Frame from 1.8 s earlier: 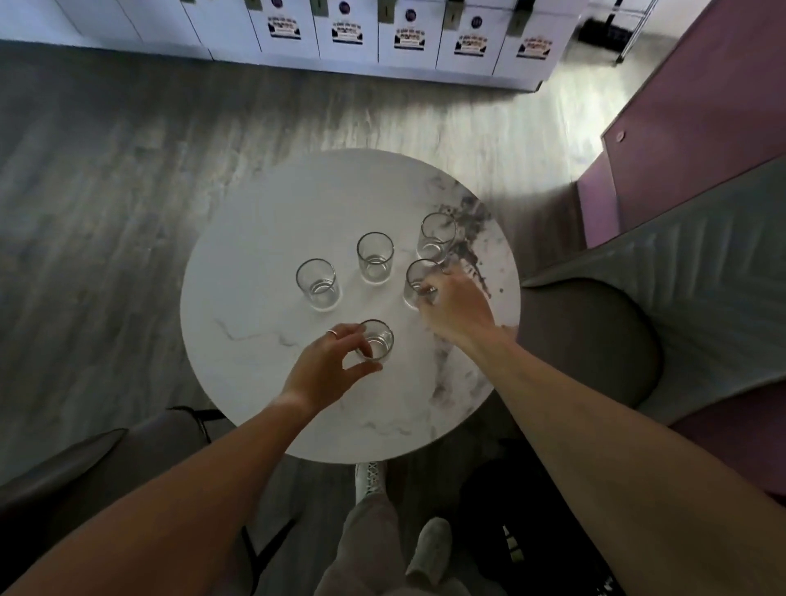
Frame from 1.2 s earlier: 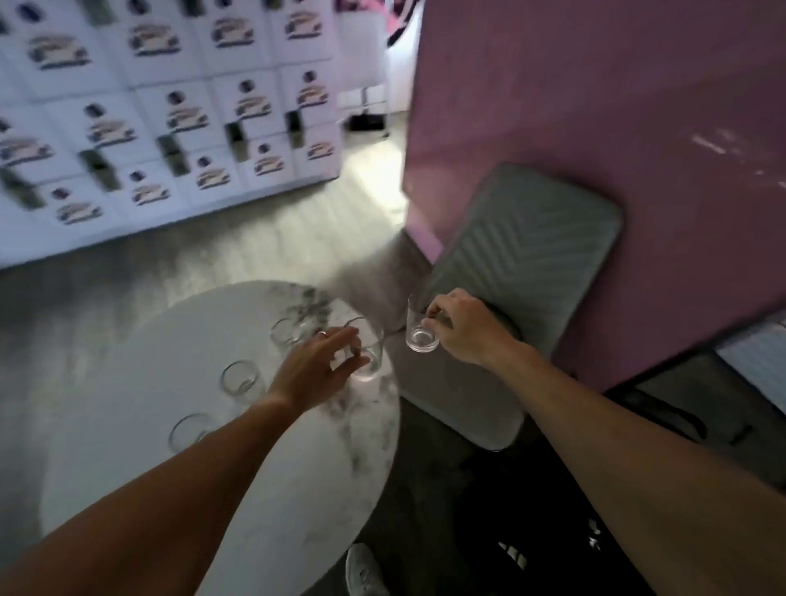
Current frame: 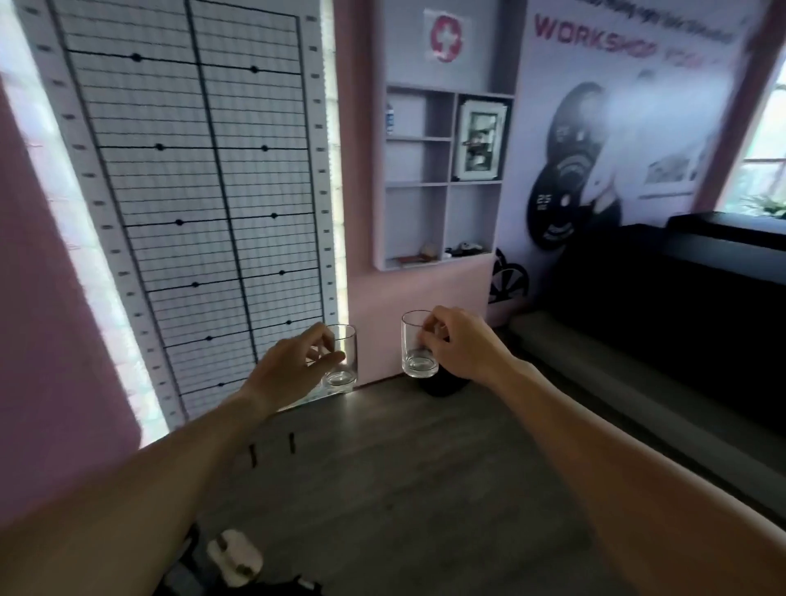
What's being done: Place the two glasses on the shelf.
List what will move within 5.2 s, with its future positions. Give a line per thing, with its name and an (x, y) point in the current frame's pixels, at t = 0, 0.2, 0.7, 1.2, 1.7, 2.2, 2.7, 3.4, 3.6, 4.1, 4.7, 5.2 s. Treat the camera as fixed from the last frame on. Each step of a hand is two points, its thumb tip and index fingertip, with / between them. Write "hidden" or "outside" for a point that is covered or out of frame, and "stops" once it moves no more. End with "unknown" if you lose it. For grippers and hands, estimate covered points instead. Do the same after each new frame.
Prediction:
clear drinking glass: (340, 356) (385, 321) (426, 246) (446, 221) (424, 197) (395, 174) (384, 175) (377, 177) (375, 177) (370, 175) stops
clear drinking glass: (419, 343) (451, 317) (473, 250) (480, 223) (450, 201) (418, 177) (398, 175) (388, 179) (386, 179) (381, 178) stops
left hand: (349, 351)/(337, 348) (394, 313)/(382, 309) (431, 242)/(423, 238) (456, 210)/(444, 211) (434, 190)/(424, 191) (402, 168)/(396, 167) (392, 169)/(388, 168) (387, 172)/(383, 167) (384, 173)/(382, 170) (383, 178)/(379, 177) (387, 180)/(384, 180) (354, 208)/(349, 211)
right hand: (424, 333)/(427, 334) (451, 303)/(456, 303) (473, 238)/(476, 239) (482, 209)/(482, 211) (453, 191)/(454, 192) (420, 167)/(421, 169) (405, 166)/(405, 167) (398, 169)/(396, 168) (395, 169)/(395, 164) (393, 173)/(391, 165) (395, 175)/(393, 173) (364, 197)/(360, 196)

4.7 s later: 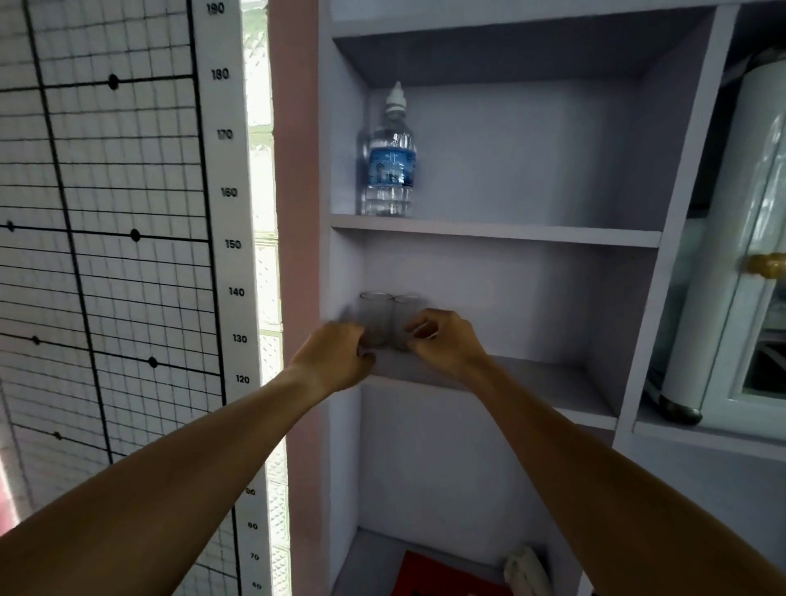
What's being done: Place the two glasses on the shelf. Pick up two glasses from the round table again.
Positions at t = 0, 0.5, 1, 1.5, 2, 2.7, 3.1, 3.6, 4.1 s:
left hand: (369, 354)/(368, 351) outside unknown
right hand: (412, 343)/(408, 334) outside unknown

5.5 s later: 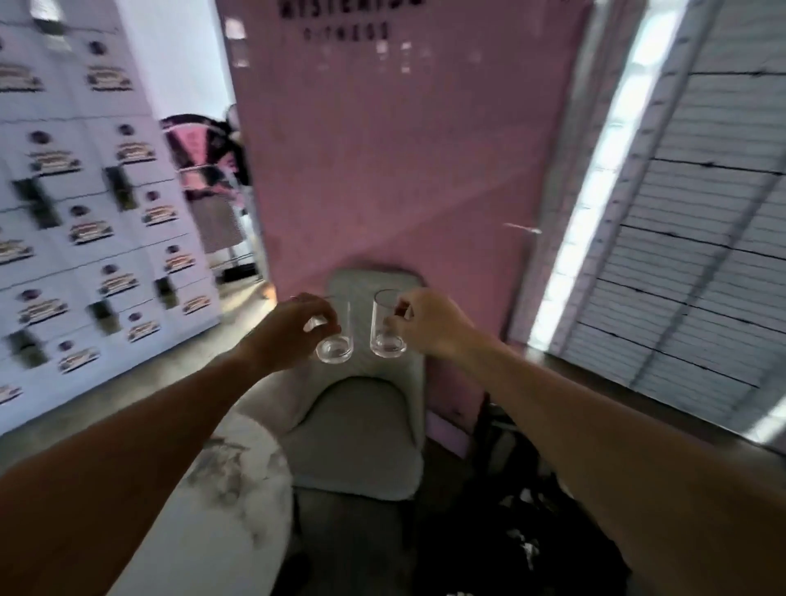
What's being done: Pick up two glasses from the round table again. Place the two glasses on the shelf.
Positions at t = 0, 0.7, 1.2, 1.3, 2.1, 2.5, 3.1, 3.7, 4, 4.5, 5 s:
clear drinking glass: (334, 331) outside outside outside outside outside outside outside outside outside outside
clear drinking glass: (388, 323) outside outside outside outside outside outside outside outside outside outside
left hand: (348, 330)/(344, 330) outside outside outside outside outside outside outside outside outside outside
right hand: (403, 321)/(412, 326) outside outside outside outside outside outside outside outside outside outside

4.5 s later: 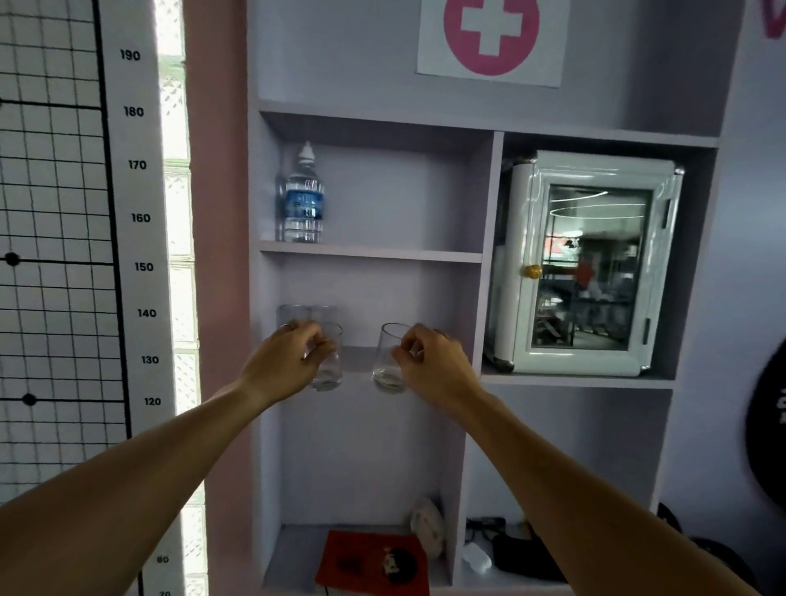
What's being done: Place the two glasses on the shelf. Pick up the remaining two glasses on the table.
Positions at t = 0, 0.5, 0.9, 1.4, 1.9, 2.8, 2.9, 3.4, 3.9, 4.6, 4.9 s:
clear drinking glass: (324, 356) (299, 332) (302, 332) (292, 332) (291, 332) (290, 335) (290, 335) hidden hidden hidden hidden
clear drinking glass: (393, 358) (340, 336) (341, 333) (339, 336) (322, 334) (319, 334) (319, 334) hidden hidden hidden hidden
left hand: (332, 346)/(320, 354) (308, 332)/(296, 338) (306, 328)/(298, 336) (301, 329)/(304, 314) (294, 338)/(295, 334) (202, 397)/(205, 392) (143, 435)/(143, 423) unknown
right hand: (394, 346)/(400, 349) (343, 330)/(348, 330) (343, 326)/(348, 328) (340, 329)/(344, 325) (326, 340)/(332, 313) (253, 378)/(259, 373) (203, 407)/(208, 403) outside unknown

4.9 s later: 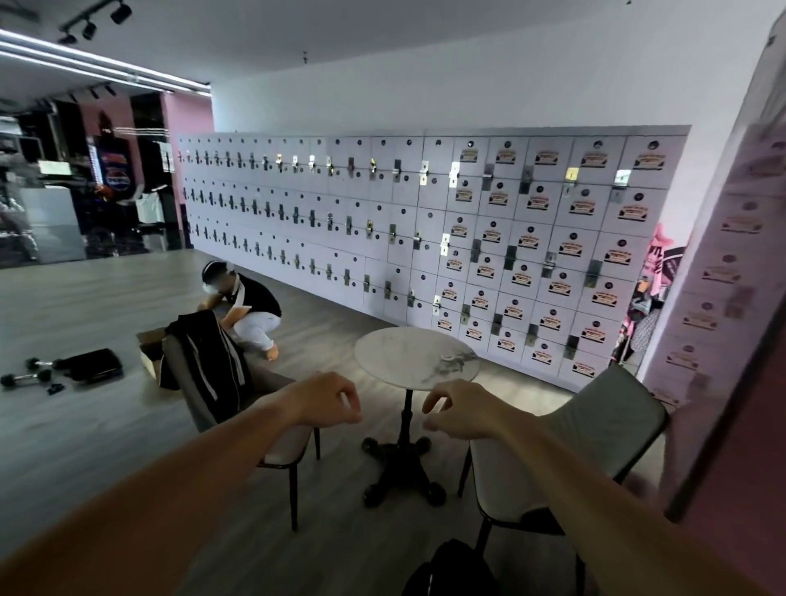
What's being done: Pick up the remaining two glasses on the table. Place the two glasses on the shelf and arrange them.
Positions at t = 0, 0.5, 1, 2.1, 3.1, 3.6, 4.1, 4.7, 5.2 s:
clear drinking glass: (450, 361) (450, 361) (450, 361) (450, 361) (455, 353) (507, 314) (561, 297) (501, 323) (516, 390)
left hand: (360, 415)/(358, 413) (355, 335)/(355, 335) (381, 313)/(381, 314) (433, 309)/(435, 309) (448, 345)/(451, 344) (495, 306)/(505, 302) (530, 298)/(550, 289) (457, 320)/(500, 309) (460, 375)/(521, 369)
right hand: (422, 421)/(420, 410) (392, 336)/(393, 332) (412, 315)/(415, 314) (452, 307)/(453, 309) (454, 335)/(455, 337) (502, 298)/(505, 298) (533, 277)/(543, 274) (473, 291)/(485, 284) (485, 343)/(497, 334)

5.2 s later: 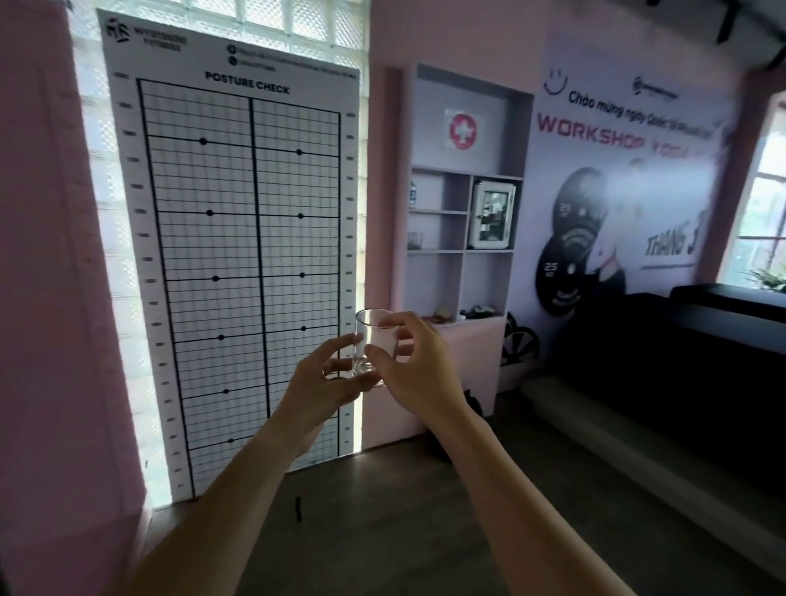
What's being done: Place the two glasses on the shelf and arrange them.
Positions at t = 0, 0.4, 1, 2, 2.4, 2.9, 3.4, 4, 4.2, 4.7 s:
clear drinking glass: (375, 343) (416, 300) (481, 283) (474, 251) (465, 244) (456, 238) (436, 239) (429, 241) stops
left hand: (381, 375)/(366, 335) (420, 323)/(410, 300) (487, 291)/(479, 277) (479, 256)/(470, 249) (469, 249)/(461, 243) (459, 245)/(452, 238) (438, 245)/(432, 239) stops
right hand: (371, 341)/(381, 318) (415, 302)/(424, 280) (484, 281)/(490, 266) (477, 250)/(478, 241) (468, 243)/(468, 236) (458, 238)/(459, 233) (439, 238)/(440, 235) (430, 239)/(432, 236) stops

